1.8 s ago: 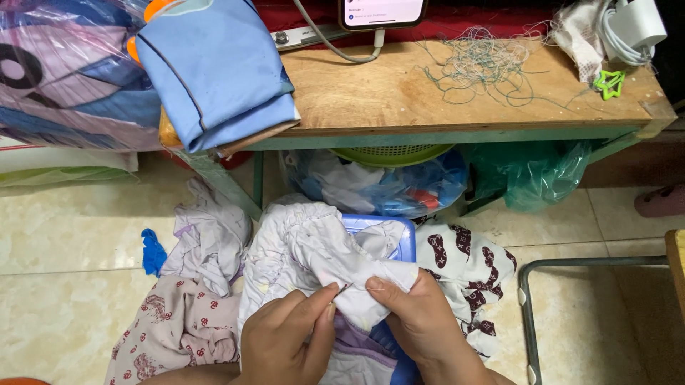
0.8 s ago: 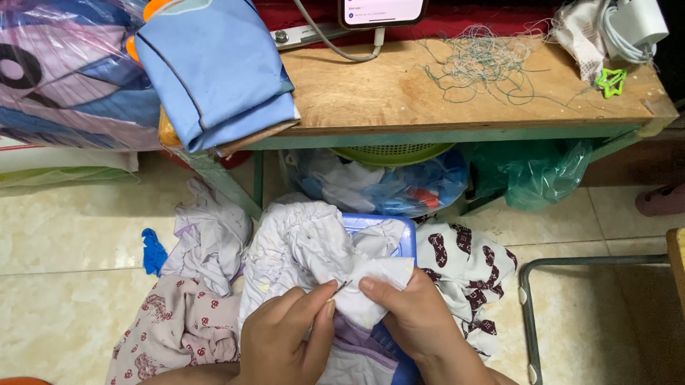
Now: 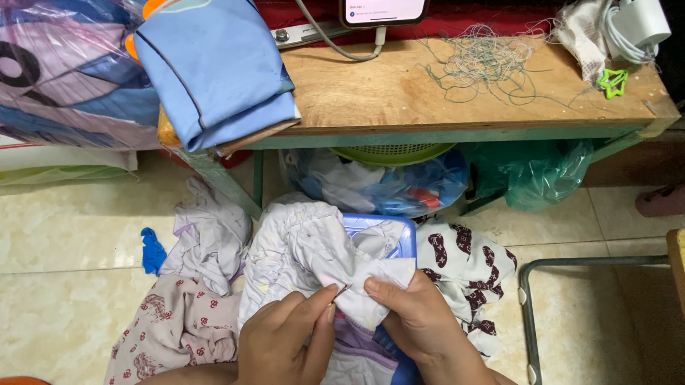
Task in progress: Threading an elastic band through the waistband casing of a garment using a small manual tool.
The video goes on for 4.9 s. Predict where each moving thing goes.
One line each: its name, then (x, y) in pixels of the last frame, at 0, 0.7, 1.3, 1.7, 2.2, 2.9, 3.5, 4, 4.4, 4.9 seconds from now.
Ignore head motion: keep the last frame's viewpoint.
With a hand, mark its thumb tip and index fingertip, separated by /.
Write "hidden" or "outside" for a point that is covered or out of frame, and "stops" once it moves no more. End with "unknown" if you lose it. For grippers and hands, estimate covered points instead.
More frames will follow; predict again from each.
pale lavender garment: (321, 263) (317, 263) (342, 284) (396, 288) (321, 254) stops
small cream-handled metal-tipped tool: (332, 301) (320, 296) (295, 291) (271, 276) (241, 257) (313, 276) (294, 307) (327, 310) (335, 316) (333, 321)
left hand: (327, 308)/(333, 286) (318, 303)/(324, 279) (309, 301)/(309, 302) (337, 306)/(332, 301) (238, 272)/(242, 245) (318, 279)/(317, 281) (306, 311)/(308, 286) (320, 323)/(330, 299) (327, 328)/(338, 302) (332, 329)/(332, 309)
right hand: (366, 283)/(354, 258) (351, 291)/(349, 267) (430, 311)/(401, 268) (423, 313)/(410, 283) (362, 288)/(353, 249) (371, 278)/(366, 266) (370, 290)/(359, 259) (374, 293)/(358, 265) (379, 288)/(361, 261) (373, 284)/(365, 262)

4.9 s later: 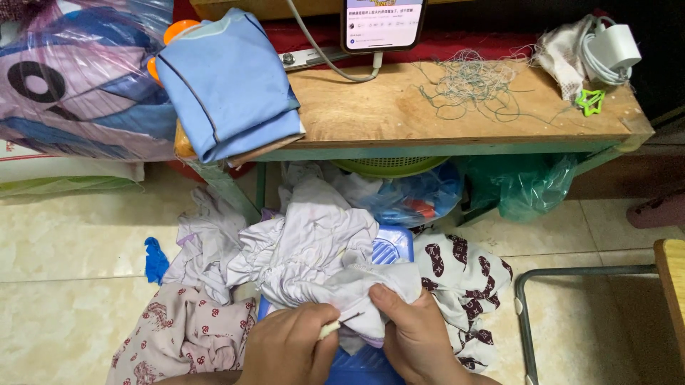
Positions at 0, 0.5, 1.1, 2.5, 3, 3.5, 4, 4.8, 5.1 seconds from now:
small cream-handled metal-tipped tool: (334, 325) (336, 327) (292, 327) (335, 312) (338, 313) (340, 309) (350, 311) stops
left hand: (333, 333)/(333, 313) (340, 317)/(338, 312) (304, 332)/(314, 309) (325, 328)/(333, 305) (328, 327)/(335, 307) (334, 322)/(337, 303) (342, 325)/(346, 307) (339, 323)/(343, 303) (338, 320)/(343, 304)
right hand: (373, 289)/(365, 268) (381, 281)/(375, 263) (367, 304)/(360, 280) (362, 308)/(359, 275) stops

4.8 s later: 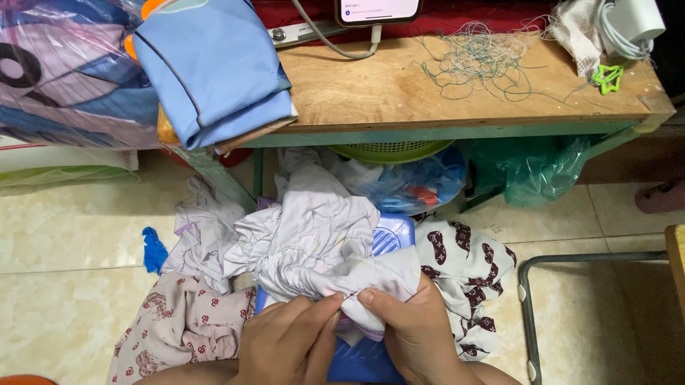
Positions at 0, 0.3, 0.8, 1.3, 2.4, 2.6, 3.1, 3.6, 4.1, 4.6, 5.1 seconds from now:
small cream-handled metal-tipped tool: (345, 302) (344, 301) (352, 313) hidden (339, 303) (339, 302) (339, 300) (337, 298) (331, 299) (336, 299) (318, 320)
left hand: (335, 317)/(339, 296) (333, 314)/(338, 297) (341, 326)/(344, 311) (308, 322)/(310, 301) (328, 322)/(335, 300) (329, 320)/(335, 298) (331, 316)/(336, 294) (330, 314)/(335, 292) (323, 312)/(328, 291) (327, 311)/(331, 293) (308, 326)/(312, 312)
right hand: (362, 294)/(366, 266) (358, 296)/(363, 267) (354, 300)/(361, 271) (342, 303)/(348, 273) (367, 292)/(368, 269) (367, 291)/(367, 270) (365, 290)/(365, 268) (363, 291)/(364, 266) (364, 289)/(361, 264) (367, 289)/(368, 263) (366, 290)/(368, 263)

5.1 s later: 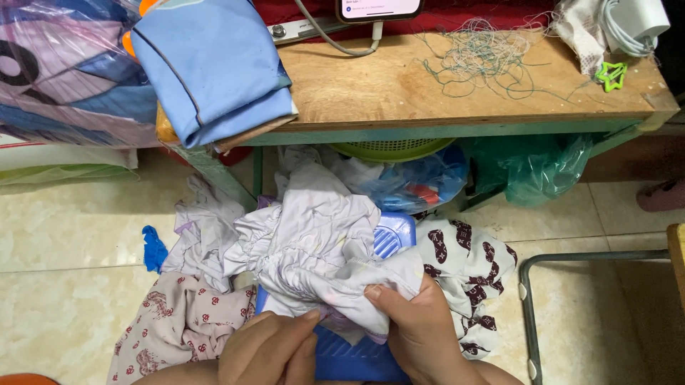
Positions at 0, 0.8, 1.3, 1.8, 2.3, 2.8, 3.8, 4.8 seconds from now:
small cream-handled metal-tipped tool: (320, 321) (338, 297) (329, 302) (336, 295) (332, 297) (333, 293) (331, 292) (338, 321)
left hand: (311, 327)/(315, 313) (329, 310)/(335, 292) (322, 313)/(328, 295) (328, 308)/(333, 288) (322, 310)/(331, 290) (327, 305)/(334, 284) (323, 304)/(332, 281) (339, 320)/(348, 296)

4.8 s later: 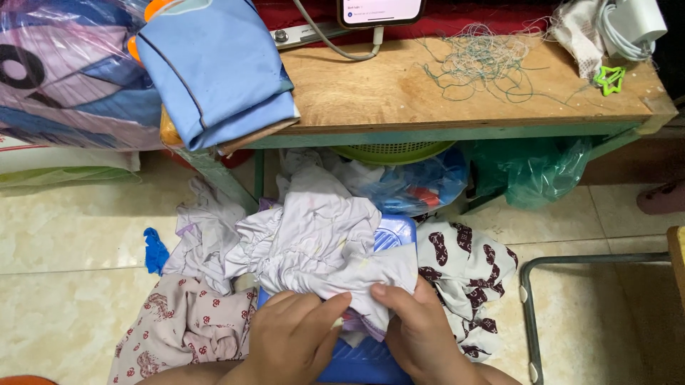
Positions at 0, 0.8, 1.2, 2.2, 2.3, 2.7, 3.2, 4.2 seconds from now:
small cream-handled metal-tipped tool: (337, 322) (332, 314) (331, 305) (330, 300) (331, 300) (330, 309) (331, 306) (333, 301)
left hand: (338, 320)/(347, 297) (333, 323)/(334, 300) (327, 313)/(328, 294) (325, 310)/(327, 292) (326, 309)/(328, 290) (324, 314)/(325, 304) (307, 331)/(314, 321) (326, 315)/(331, 293)
right hand: (373, 287)/(362, 259) (370, 293)/(365, 256) (368, 292)/(356, 260) (366, 291)/(355, 265) (366, 292)/(357, 262) (359, 301)/(351, 275) (354, 294)/(351, 253) (364, 294)/(359, 262)

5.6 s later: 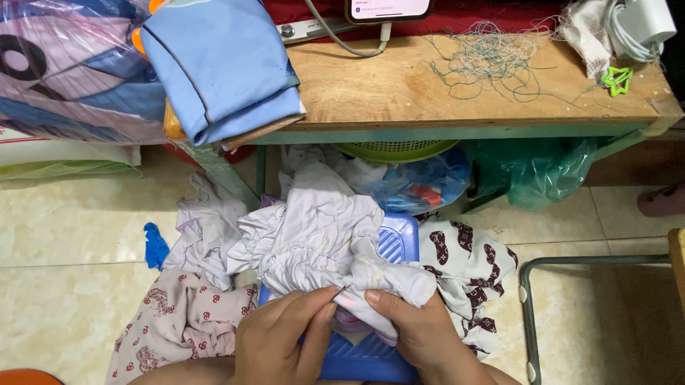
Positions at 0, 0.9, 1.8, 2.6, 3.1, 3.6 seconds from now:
right hand: (369, 293)/(358, 273) (370, 293)/(358, 268) (359, 286)/(352, 249) (360, 287)/(352, 255) (363, 287)/(353, 255) (364, 290)/(356, 265)

